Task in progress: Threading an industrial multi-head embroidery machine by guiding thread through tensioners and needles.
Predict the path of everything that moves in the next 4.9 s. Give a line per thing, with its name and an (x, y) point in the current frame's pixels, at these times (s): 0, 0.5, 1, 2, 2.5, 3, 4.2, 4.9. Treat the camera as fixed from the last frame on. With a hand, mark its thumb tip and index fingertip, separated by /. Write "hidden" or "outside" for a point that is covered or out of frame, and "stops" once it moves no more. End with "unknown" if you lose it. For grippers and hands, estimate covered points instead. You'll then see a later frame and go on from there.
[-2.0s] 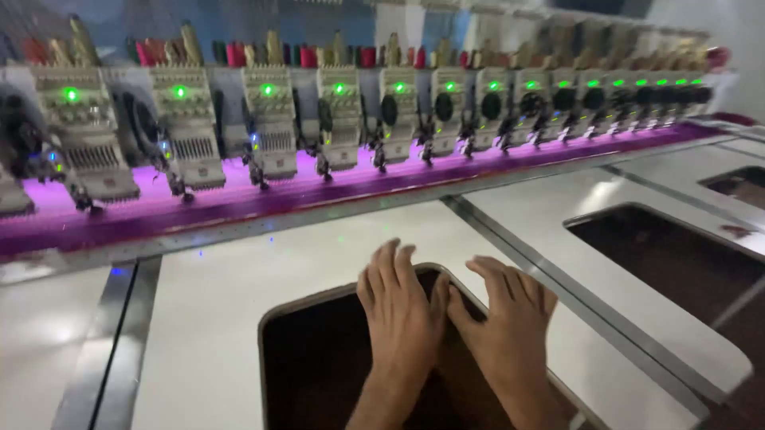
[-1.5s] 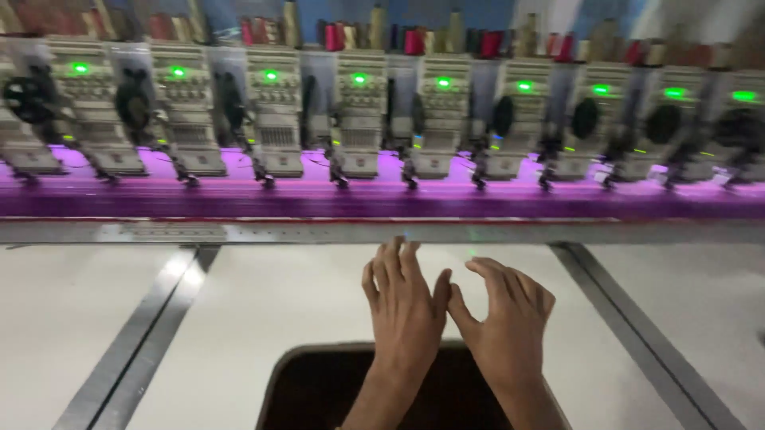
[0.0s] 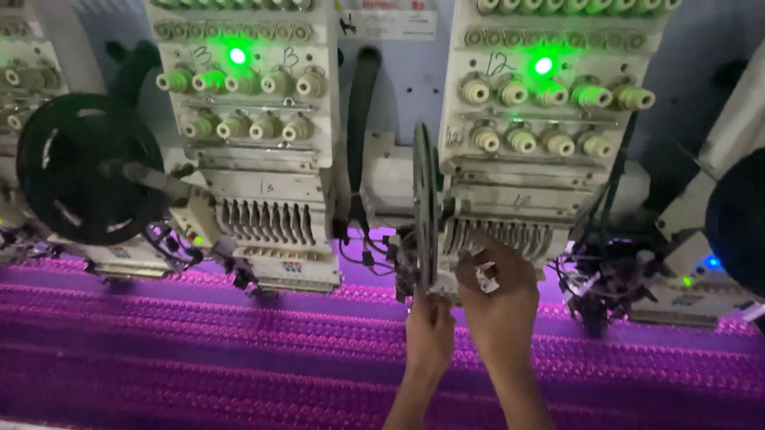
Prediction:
thin embroidery thread: (460, 265) (455, 253) (455, 254) (461, 113) (489, 29) outside (452, 294) hidden
left hand: (441, 304)/(434, 274) (449, 294)/(451, 288) (453, 286)/(459, 298) (432, 280)/(450, 292) (436, 281)/(444, 286) (437, 281)/(446, 286) (442, 283)/(440, 272) (434, 304)/(446, 300)
right hand: (467, 260)/(471, 236) (459, 253)/(461, 225) (459, 256)/(460, 226) (466, 112)/(478, 78) outside outside (454, 313)/(454, 290) (463, 310)/(458, 291)

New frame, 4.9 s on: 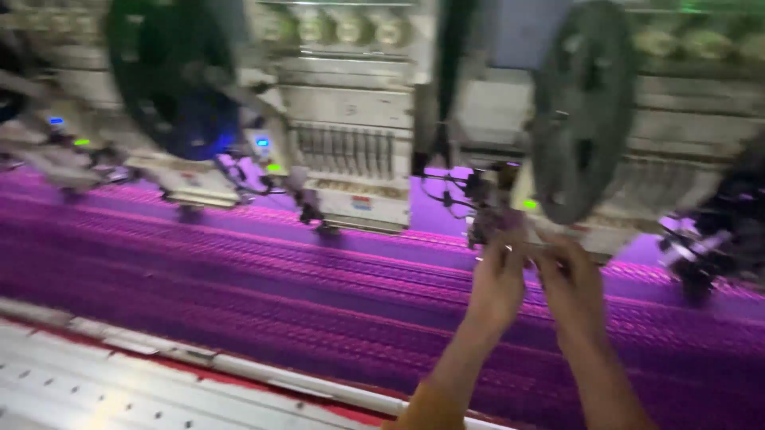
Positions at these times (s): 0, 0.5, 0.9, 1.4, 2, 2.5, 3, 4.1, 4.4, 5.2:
thin embroidery thread: hidden (485, 260) (500, 194) (494, 177) (500, 185) (494, 214) (508, 266) (477, 263) (485, 276) (532, 173)
left hand: (510, 248)/(523, 244) (456, 257)/(460, 232) (470, 232)/(478, 217) (462, 214)/(483, 237) (470, 218)/(482, 222) (469, 215)/(475, 218) (473, 253)/(480, 263) (465, 270)/(469, 278) (472, 273)/(477, 277) (478, 273)/(486, 283)
right hand: (540, 256)/(535, 237) (506, 275)/(495, 268) (528, 175)/(531, 162) (507, 153)/(511, 151) (522, 180)/(509, 157) (514, 228)/(512, 205) (542, 285)/(535, 282) (486, 257)/(491, 255) (495, 288)/(490, 284) (547, 166)/(550, 151)

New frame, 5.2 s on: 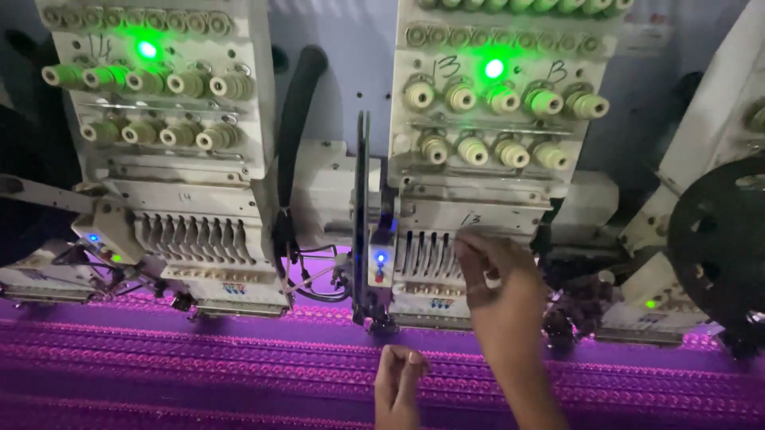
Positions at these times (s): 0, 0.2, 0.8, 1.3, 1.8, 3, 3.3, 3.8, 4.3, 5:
thin embroidery thread: (449, 253) (443, 249) (452, 254) (414, 330) (408, 330) (428, 352) (411, 333) (417, 334) hidden hidden
left hand: (411, 355)/(420, 364) (408, 343)/(416, 350) (401, 379)/(400, 373) (419, 354)/(425, 356) (422, 345)/(428, 352) outside (405, 387)/(403, 397) (414, 349)/(419, 355) outside unknown
right hand: (458, 251)/(459, 237) (455, 241)/(453, 237) (459, 244)/(460, 247) (467, 213)/(478, 172) (447, 213)/(455, 156) (440, 339)/(425, 342) (427, 319)/(426, 327) (431, 332)/(429, 326) outside unknown

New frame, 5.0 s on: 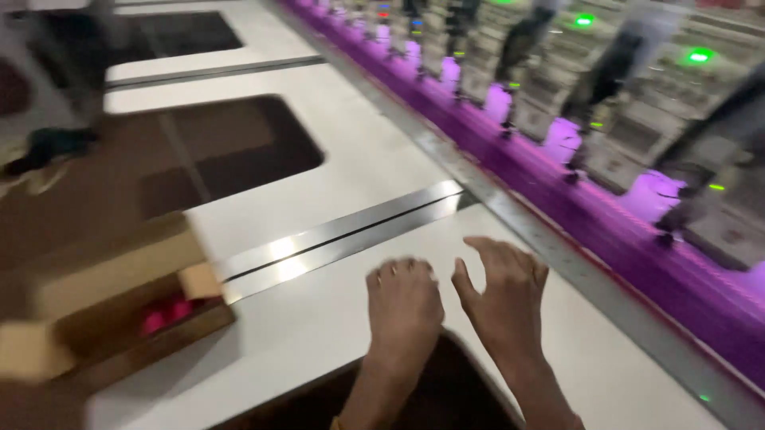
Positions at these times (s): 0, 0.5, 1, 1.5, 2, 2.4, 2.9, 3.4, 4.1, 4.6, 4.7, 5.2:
left hand: (429, 279)/(426, 275) outside (142, 355)/(85, 318) (231, 184)/(217, 159) (343, 129)/(339, 112) (402, 99)/(401, 88) (450, 89)/(451, 84) (476, 97)/(476, 96) (479, 104)/(478, 102) stops
right hand: (460, 266)/(465, 243) outside (158, 352)/(169, 315) (235, 189)/(246, 170) (343, 134)/(355, 126) (403, 106)/(412, 102) (453, 92)/(458, 91) (481, 101)/(484, 104) (489, 110)/(491, 110) stops

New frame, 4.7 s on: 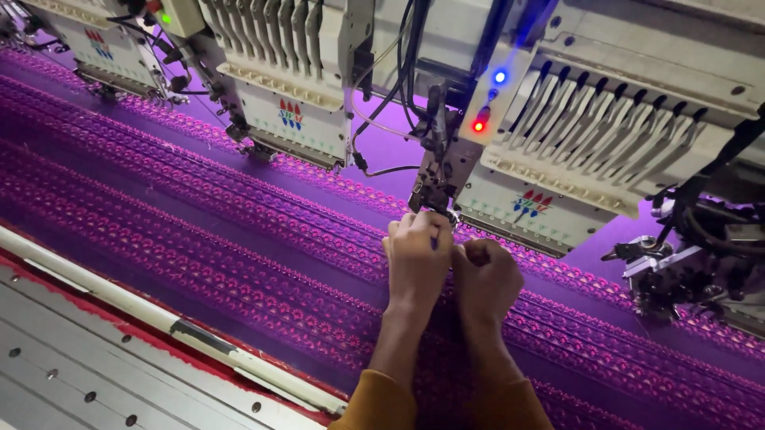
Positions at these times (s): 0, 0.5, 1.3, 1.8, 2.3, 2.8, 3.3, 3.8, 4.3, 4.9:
thin embroidery thread: (453, 240) (453, 230) (449, 254) (450, 252) (450, 248) (450, 251) (446, 252) (440, 241) (445, 258) (452, 255)
left hand: (443, 230)/(439, 233) (444, 226)/(438, 233) (448, 239)/(447, 240) (430, 243)/(430, 258) (425, 306)/(441, 312) (452, 239)/(458, 250) (415, 250)/(429, 255) (408, 306)/(423, 309) (418, 261)/(437, 257) (438, 257)/(458, 256)
right hand: (454, 247)/(463, 246) (459, 231)/(465, 233) (450, 275)/(454, 263) (449, 272)/(446, 263) (451, 253)/(447, 261) (429, 321)/(414, 323) (452, 280)/(436, 267) (447, 245)/(441, 234) (457, 281)/(458, 302) (445, 336)/(408, 331)

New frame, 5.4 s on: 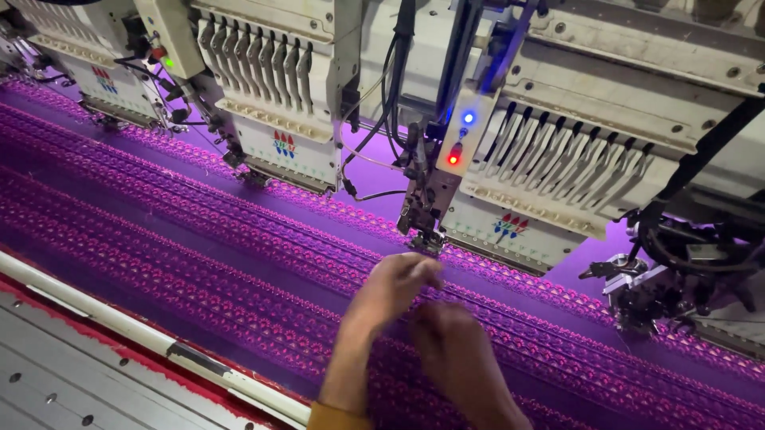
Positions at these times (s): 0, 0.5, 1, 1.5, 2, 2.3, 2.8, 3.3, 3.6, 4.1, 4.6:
thin embroidery thread: (438, 277) (436, 255) (433, 269) (436, 263) (441, 266) (435, 280) (445, 267) (448, 267) (449, 264) (439, 268) (445, 233)
left hand: (432, 265)/(444, 278) (408, 289)/(421, 294) (422, 268)/(441, 265) (420, 268)/(435, 270) (420, 328)/(439, 341) (428, 282)/(443, 280) (419, 321)/(442, 335) (439, 264)/(456, 257) (422, 340)/(442, 351) (426, 269)/(444, 267) (416, 234)/(428, 234)
right hand: (416, 327)/(420, 341) (451, 255)/(445, 246) (425, 316)/(412, 318) (446, 284)/(440, 282) (439, 263)/(437, 252) (452, 303)/(434, 303) (460, 258)/(449, 248) (430, 344)/(404, 353) (461, 262)/(451, 249) (429, 323)/(412, 323) (460, 233)/(455, 225)

